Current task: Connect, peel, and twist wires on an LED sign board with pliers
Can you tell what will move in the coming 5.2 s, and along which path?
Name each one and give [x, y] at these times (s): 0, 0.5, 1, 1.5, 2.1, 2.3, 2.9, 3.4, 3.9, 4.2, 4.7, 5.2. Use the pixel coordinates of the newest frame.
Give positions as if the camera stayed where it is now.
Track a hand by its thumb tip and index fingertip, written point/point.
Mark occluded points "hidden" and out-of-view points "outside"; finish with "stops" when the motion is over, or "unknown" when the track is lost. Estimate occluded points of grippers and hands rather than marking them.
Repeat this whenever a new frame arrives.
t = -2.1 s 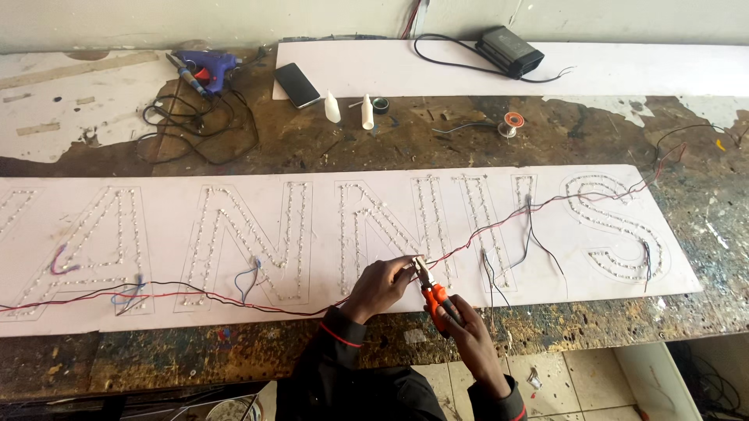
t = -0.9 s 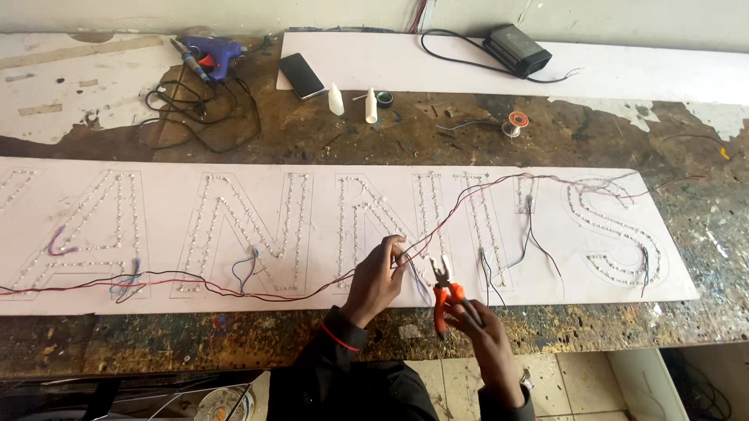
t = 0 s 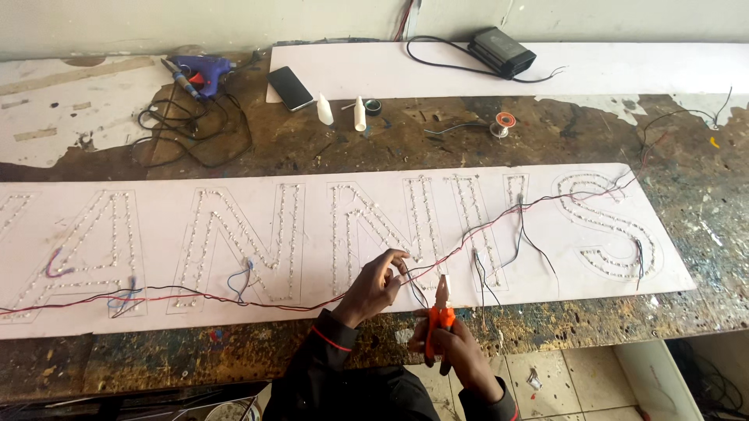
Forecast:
orange-handled pliers: [441, 316] [425, 308] [418, 295] [419, 287] [423, 293] [422, 296] [430, 293] [433, 298] [433, 287] [433, 287] [423, 299] [419, 292]
long twisted red and black wire: [392, 284] [386, 279] [384, 284] [382, 278] [383, 277] [383, 280] [385, 276] [390, 285] [390, 287] [390, 277] [382, 271] [383, 283]
left hand: [400, 279]/[409, 258] [396, 273]/[399, 262] [405, 283]/[405, 252] [360, 275]/[384, 266] [371, 276]/[380, 257] [366, 280]/[378, 261] [361, 276]/[383, 263] [366, 285]/[390, 263] [369, 288]/[391, 266] [362, 278]/[383, 258] [366, 273]/[374, 277] [371, 279]/[395, 277]
right hand: [430, 333]/[413, 316] [413, 313]/[422, 340] [408, 304]/[414, 320] [409, 299]/[420, 300] [407, 297]/[426, 311] [412, 301]/[425, 311] [420, 287]/[431, 292] [418, 283]/[428, 288] [417, 280]/[428, 292] [417, 283]/[427, 287] [412, 302]/[420, 320] [409, 298]/[416, 301]

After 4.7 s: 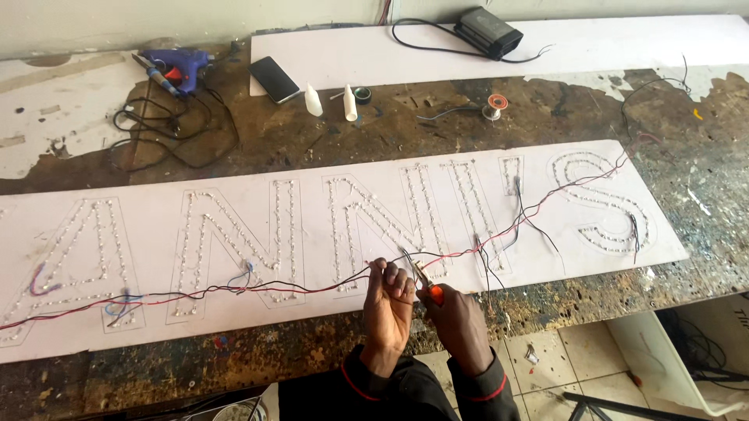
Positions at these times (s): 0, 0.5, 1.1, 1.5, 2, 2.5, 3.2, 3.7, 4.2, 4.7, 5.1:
orange-handled pliers: [432, 289] [427, 281] [426, 283] [430, 272] [451, 258] [493, 253] stops
long twisted red and black wire: [390, 263] [390, 275] [391, 280] [396, 277] [384, 264] [383, 266] [395, 268] [392, 278] [393, 278] [398, 283] [398, 286]
short dark lead wires: hidden hidden hidden hidden [419, 275] [419, 275] [419, 275] [416, 270] [413, 270] [410, 265] [407, 265]
left hand: [374, 267]/[382, 271] [379, 272]/[402, 269] [365, 277]/[387, 271] [373, 273]/[387, 251] [370, 259]/[390, 250] [367, 253]/[391, 261] [398, 266]/[397, 263] [393, 275]/[389, 299] [408, 294]/[400, 285] [415, 293]/[410, 296] [402, 295]/[403, 293]
right hand: [421, 292]/[429, 310] [417, 288]/[424, 290] [415, 276]/[429, 292] [418, 266]/[426, 278] [452, 267]/[453, 259] [474, 275]/[457, 253] [435, 280]/[432, 278] [423, 303]/[431, 291] [425, 299]/[422, 296] [428, 288]/[430, 291] [417, 293]/[418, 291]

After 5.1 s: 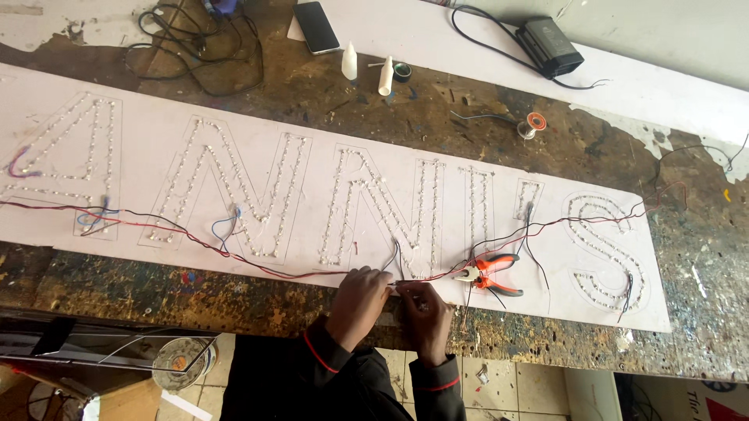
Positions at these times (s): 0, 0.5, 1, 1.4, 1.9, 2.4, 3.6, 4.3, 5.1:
left hand: [384, 288]/[386, 287] [385, 285]/[380, 282] [387, 277]/[395, 272] [394, 283]/[396, 277] [388, 292]/[401, 269] [388, 284]/[387, 280] [385, 280]/[378, 284] [394, 283]/[380, 292] [376, 275]/[390, 275]
right hand: [400, 291]/[401, 290] [400, 284]/[405, 289] [395, 292]/[399, 279] [393, 289]/[399, 281] [398, 281]/[400, 278] [397, 275]/[401, 279] [401, 283]/[406, 280] [401, 282]/[407, 273] [401, 281]/[402, 277]

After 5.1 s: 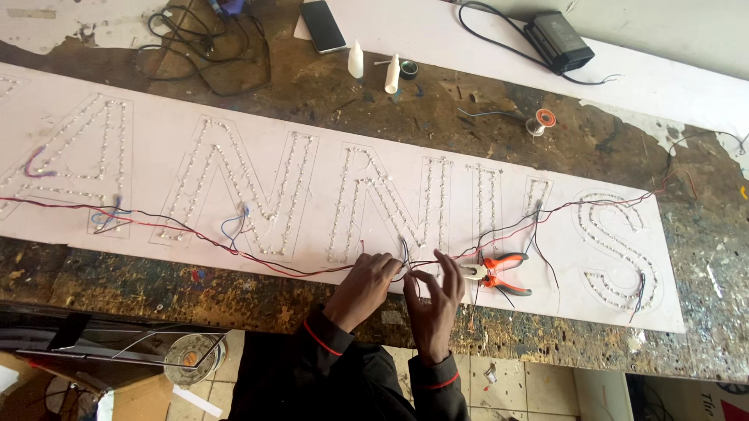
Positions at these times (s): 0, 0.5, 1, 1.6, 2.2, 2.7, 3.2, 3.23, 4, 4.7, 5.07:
left hand: [384, 273]/[398, 273] [390, 271]/[395, 273] [398, 270]/[404, 267] [401, 265]/[405, 262] [405, 280]/[406, 273] [395, 273]/[395, 274] [402, 275]/[401, 270] [402, 273]/[401, 271] [400, 272]/[401, 274] [387, 273]/[398, 266] [385, 275]/[397, 265]
right hand: [408, 279]/[409, 275] [401, 282]/[405, 286] [403, 279]/[404, 281] [404, 281]/[401, 277] [407, 278]/[410, 273] [414, 279]/[410, 276] [407, 269]/[408, 268] [408, 269]/[408, 268] [406, 261]/[411, 260] [407, 273]/[406, 267] [403, 269]/[401, 267]

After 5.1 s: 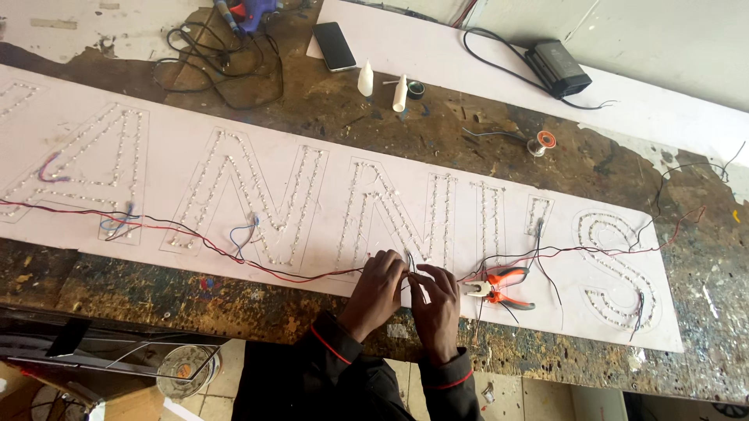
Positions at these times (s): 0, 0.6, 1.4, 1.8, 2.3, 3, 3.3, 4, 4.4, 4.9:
left hand: [393, 286]/[406, 276] [404, 269]/[407, 267] stops
right hand: [411, 280]/[409, 279] [412, 254]/[415, 257] [402, 275]/[403, 274] [414, 259]/[414, 263] [411, 267]/[414, 265] [403, 273]/[404, 276] [415, 266]/[411, 271] [428, 264]/[425, 259] [408, 280]/[409, 271] [406, 275]/[406, 277]

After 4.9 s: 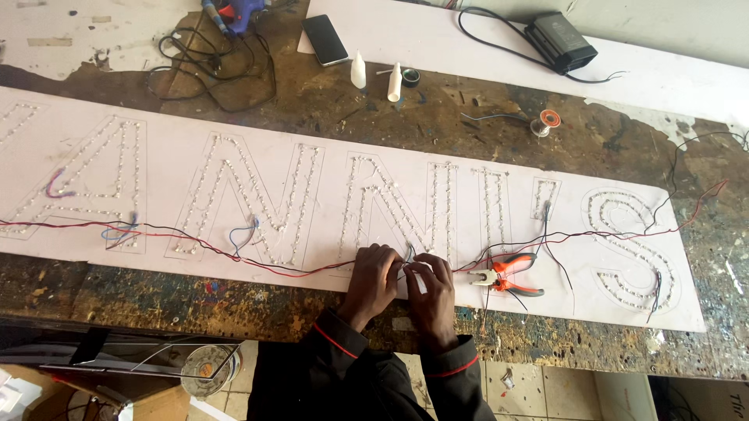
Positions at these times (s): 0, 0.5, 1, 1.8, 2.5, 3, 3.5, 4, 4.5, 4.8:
long twisted red and black wire: [400, 264] [401, 261] [401, 263] [399, 264] [399, 259] [404, 243] stops
left hand: [400, 263]/[398, 268] [402, 267]/[403, 262] [401, 263]/[402, 264] [398, 264]/[397, 269] [398, 264]/[395, 268] [409, 255]/[399, 256] [400, 246]/[397, 247] [400, 244]/[404, 244] [402, 245]/[403, 245] [405, 248]/[400, 247]
right hand: [406, 268]/[406, 270] [408, 255]/[410, 259] [408, 271]/[409, 270] [402, 266]/[404, 270] [407, 255]/[405, 261] [411, 245]/[410, 246] [405, 243]/[405, 240] [409, 247]/[408, 241] [405, 243]/[405, 240] [415, 241]/[414, 241]

